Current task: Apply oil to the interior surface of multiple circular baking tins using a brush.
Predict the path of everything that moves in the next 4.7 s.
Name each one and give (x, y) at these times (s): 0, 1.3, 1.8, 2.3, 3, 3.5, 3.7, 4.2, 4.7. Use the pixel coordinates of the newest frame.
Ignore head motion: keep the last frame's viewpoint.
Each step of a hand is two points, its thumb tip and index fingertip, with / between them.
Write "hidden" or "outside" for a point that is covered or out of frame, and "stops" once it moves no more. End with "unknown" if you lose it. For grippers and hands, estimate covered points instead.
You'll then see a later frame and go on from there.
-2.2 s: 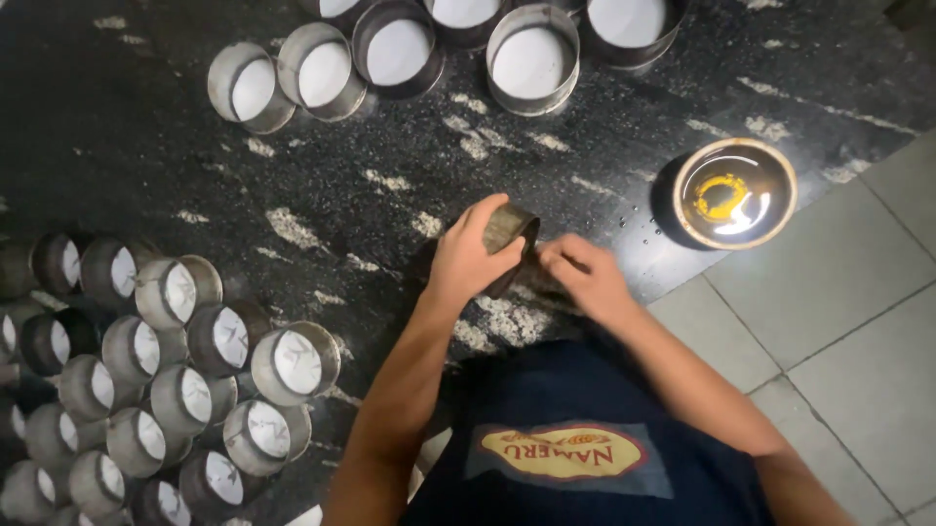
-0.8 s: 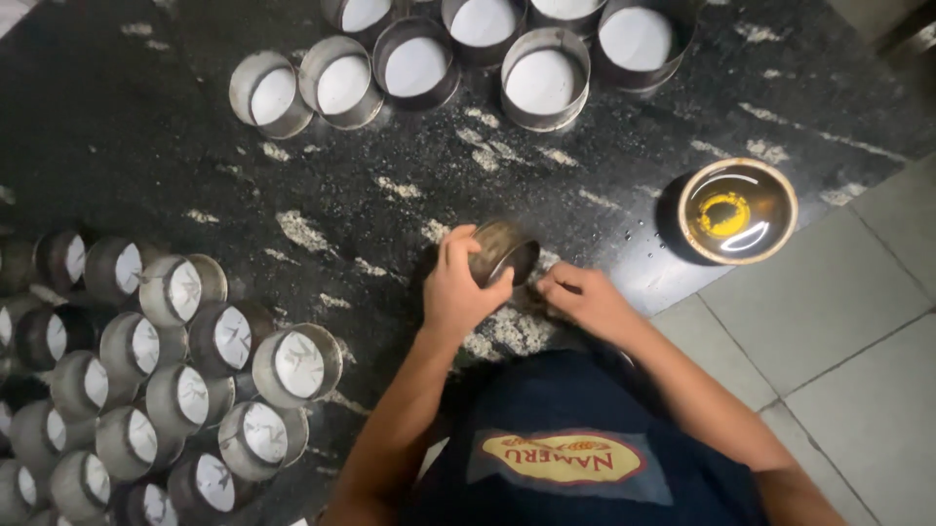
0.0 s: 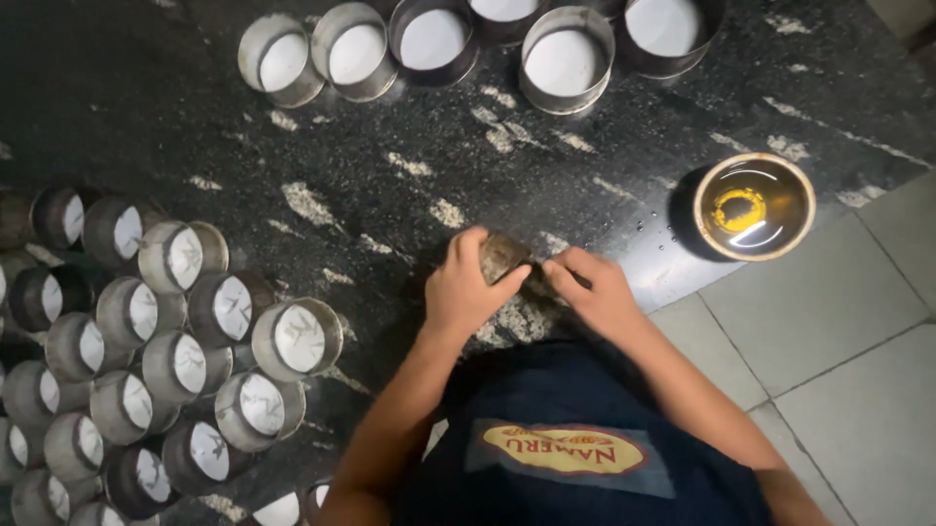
oil brush with dark handle: (537, 267) (574, 271) (695, 257) (759, 260) (747, 247) (744, 245) (651, 239) (595, 250) (577, 253)
dark tarnished round baking tin: (502, 262) (293, 254) (252, 235) stops
silver round baking tin: (281, 60) (281, 60) (281, 60) (282, 115) (458, 271) (519, 236) (559, 231) (585, 224) (559, 234)
left hand: (519, 265)/(485, 229) (255, 276)/(238, 272) (297, 170)/(262, 148) (319, 143)/(291, 132) (417, 261)/(410, 266) (491, 229)/(478, 208) (557, 220)/(554, 189) (589, 237)/(585, 194) (568, 240)/(557, 199)
right hand: (549, 268)/(557, 277) (616, 263)/(607, 269) (734, 272)/(722, 278) (791, 287)/(780, 292) (760, 268)/(763, 266) (758, 269)/(759, 266) (699, 258)/(688, 259) (611, 252)/(613, 248) (587, 268)/(578, 271)

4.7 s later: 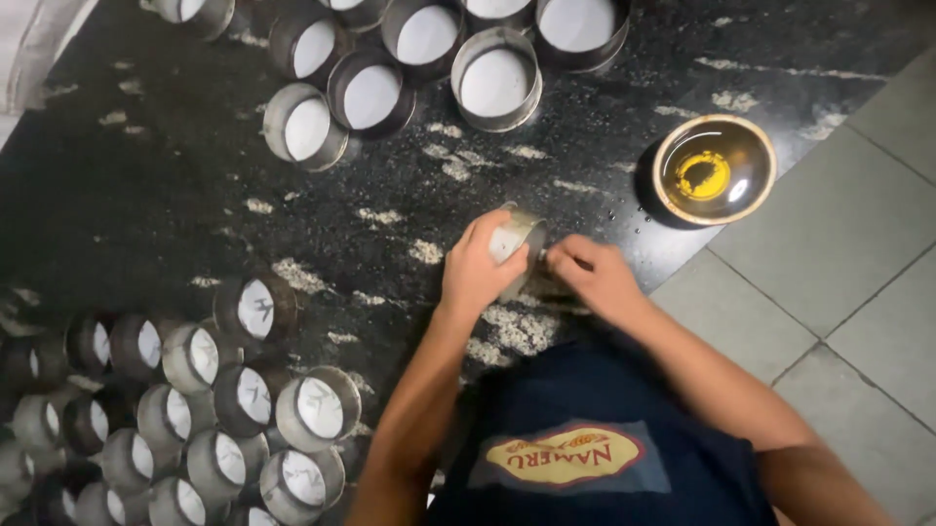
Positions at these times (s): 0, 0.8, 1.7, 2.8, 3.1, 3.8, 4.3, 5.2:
oil brush with dark handle: (541, 257) (540, 277) (528, 280) (592, 271) (651, 230) (715, 206) (712, 208) (599, 235)
silver round baking tin: (513, 245) (510, 255) (499, 262) (332, 307) (292, 324) (314, 314) stops
silver round baking tin: (304, 126) (304, 126) (304, 126) (304, 126) (304, 126) (360, 197) (474, 280) (540, 232)
left hand: (524, 249)/(502, 213) (514, 275)/(486, 240) (515, 266)/(490, 233) (303, 327)/(282, 321) (291, 292)/(258, 281) (373, 226)/(363, 229) (436, 283)/(428, 295) (554, 218)/(534, 182)
right hand: (553, 269)/(547, 274) (545, 273)/(552, 285) (533, 279)/(546, 279) (631, 253)/(624, 261) (696, 232)/(688, 244) (738, 223)/(734, 229) (731, 223)/(727, 227) (645, 253)/(640, 251)

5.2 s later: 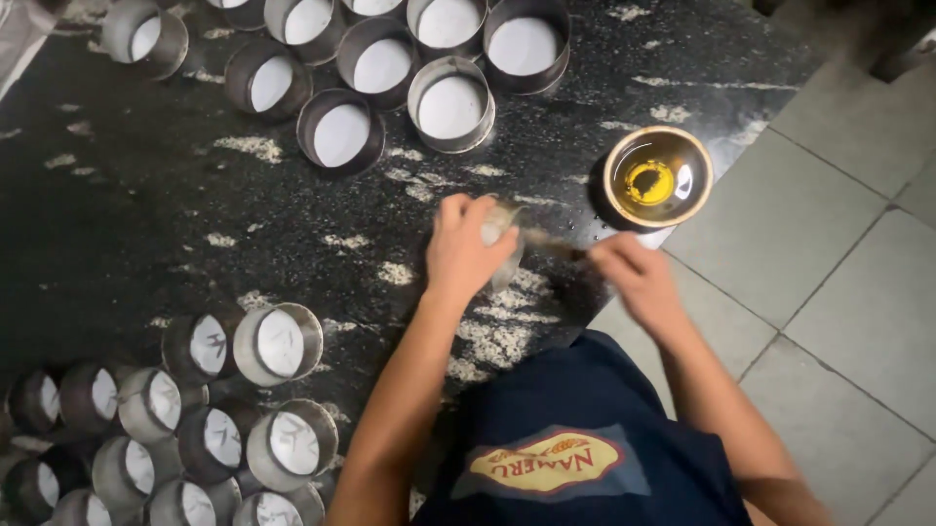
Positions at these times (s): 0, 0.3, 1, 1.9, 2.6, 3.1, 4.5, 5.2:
oil brush with dark handle: (556, 244) (525, 281) (520, 269) (511, 271) (500, 272) (508, 281) (629, 219) (690, 210)
silver round baking tin: (497, 244) (508, 235) (489, 255) (474, 264) (467, 266) (471, 268) (275, 366) (273, 362)
black round baking tin: (341, 131) (341, 131) (341, 131) (341, 131) (341, 131) (341, 131) (341, 131) (363, 141)
left hand: (511, 230)/(489, 197) (523, 235)/(506, 198) (502, 273)/(481, 227) (488, 277)/(455, 247) (479, 276)/(445, 242) (475, 291)/(444, 257) (236, 366)/(218, 372) (391, 165)/(378, 165)
right hand: (599, 258)/(595, 257) (534, 282)/(529, 288) (532, 278)/(527, 288) (520, 286)/(521, 290) (505, 290)/(513, 287) (514, 281)/(519, 296) (667, 225)/(657, 236) (708, 230)/(706, 233)

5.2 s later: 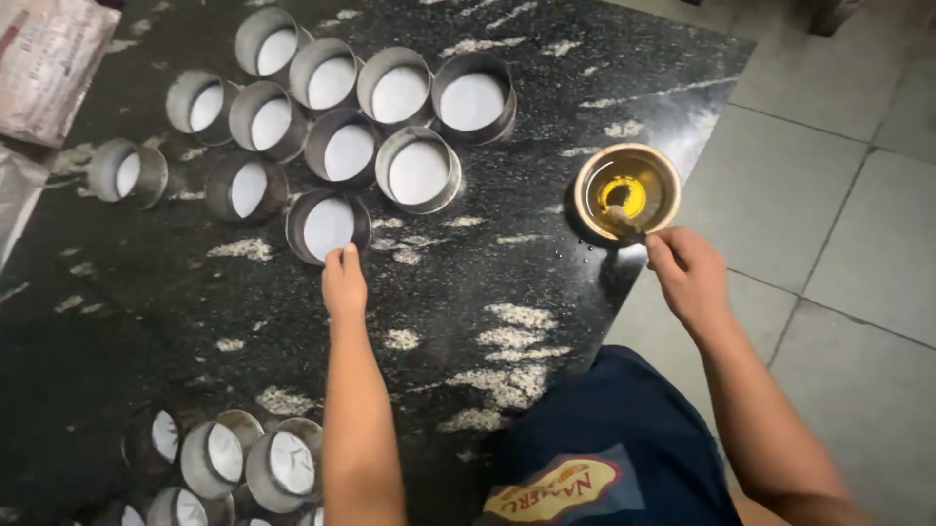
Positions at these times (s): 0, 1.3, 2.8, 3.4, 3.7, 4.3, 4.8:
oil brush with dark handle: (630, 226) (503, 293) (481, 335) (482, 335) (489, 317) (478, 316) (530, 297)
black round baking tin: (328, 228) (453, 295) (443, 337) (448, 342) (442, 331) (433, 336) (324, 421)
left hand: (353, 247)/(344, 247) (454, 273)/(429, 254) (453, 317)/(426, 289) (457, 325)/(427, 306) (462, 347)/(429, 311) (439, 345)/(409, 314) (303, 447)/(268, 451)
right hand: (651, 242)/(652, 243) (534, 287)/(535, 291) (486, 342)/(493, 345) (491, 336)/(494, 332) (494, 314)/(505, 312) (481, 312)/(497, 310) (566, 280)/(561, 285)

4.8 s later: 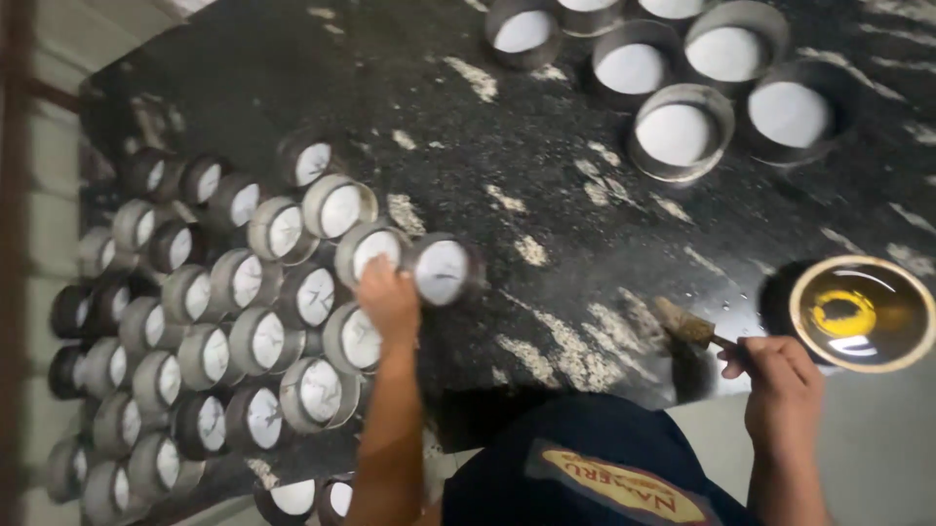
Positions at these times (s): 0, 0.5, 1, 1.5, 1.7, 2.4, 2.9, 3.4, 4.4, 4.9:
oil brush with dark handle: (701, 332) (846, 347) (856, 347) (863, 349) (917, 352) (719, 301) (695, 319) (689, 310) (681, 318) (673, 321)
silver round baking tin: (371, 256) (355, 242) (372, 252) stops
black round baking tin: (445, 270) (432, 253) stops
wide silver round baking tin: (682, 131) (682, 131) (682, 131) (625, 251) (610, 268) (694, 286) (718, 283) (669, 298) (667, 287) (672, 291)
left hand: (405, 273)/(382, 253) (385, 225)/(367, 214) (667, 210)/(677, 152) (590, 257)/(589, 241) (569, 267)/(557, 254) (681, 282)/(693, 245) (705, 308)/(721, 257) (674, 296)/(669, 253) (667, 301)/(651, 259) (661, 314)/(653, 261)
right hand: (755, 348)/(743, 347) (885, 386)/(873, 390) (871, 379)/(869, 382) (871, 378)/(871, 381) (918, 395)/(910, 396) (745, 327)/(743, 328) (701, 327)/(703, 334) (697, 316)/(705, 326) (688, 329)/(694, 326) (688, 331)/(682, 332)

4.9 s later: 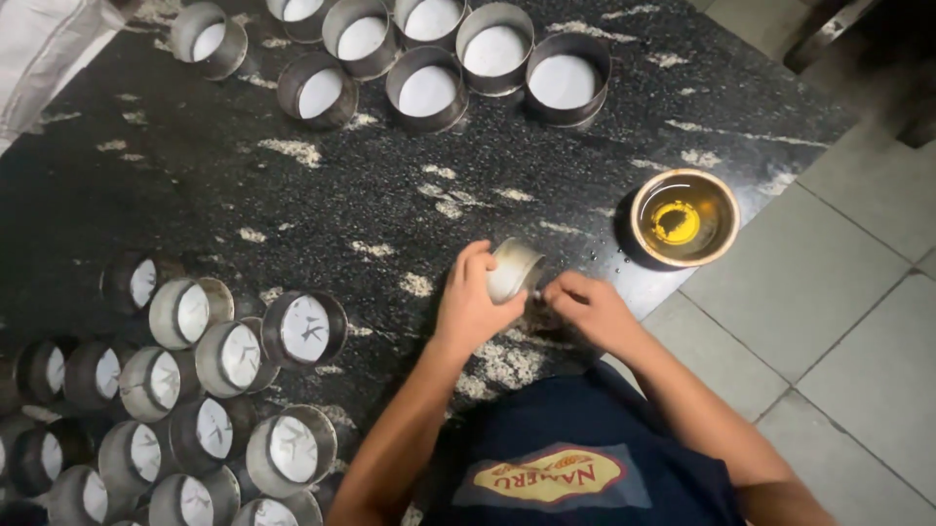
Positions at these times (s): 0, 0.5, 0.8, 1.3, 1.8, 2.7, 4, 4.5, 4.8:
oil brush with dark handle: (538, 294) (544, 289) (531, 294) (523, 295) (542, 305) (645, 262) (710, 244) (590, 263) (544, 269)
wide silver round baking tin: (515, 272) (514, 266) (505, 278) (489, 289) (456, 307) (315, 359) stops
dark grey round baking tin: (427, 89) (427, 89) (427, 89) (427, 89) (427, 89) (427, 89) (464, 262) (538, 245) (548, 248)
left hand: (521, 293)/(492, 252) (523, 294)/(503, 242) (522, 290)/(498, 259) (500, 304)/(467, 272) (419, 303)/(415, 290) (353, 249)/(325, 222) (423, 284)/(412, 295) (510, 235)/(498, 204) (542, 236)/(524, 206)
right hand: (552, 297)/(550, 299) (550, 294)/(550, 294) (536, 304)/(547, 302) (532, 303)/(537, 304) (581, 295)/(572, 298) (688, 269)/(676, 275) (728, 271)/(725, 270) (626, 277)/(622, 277) (549, 276)/(549, 279)

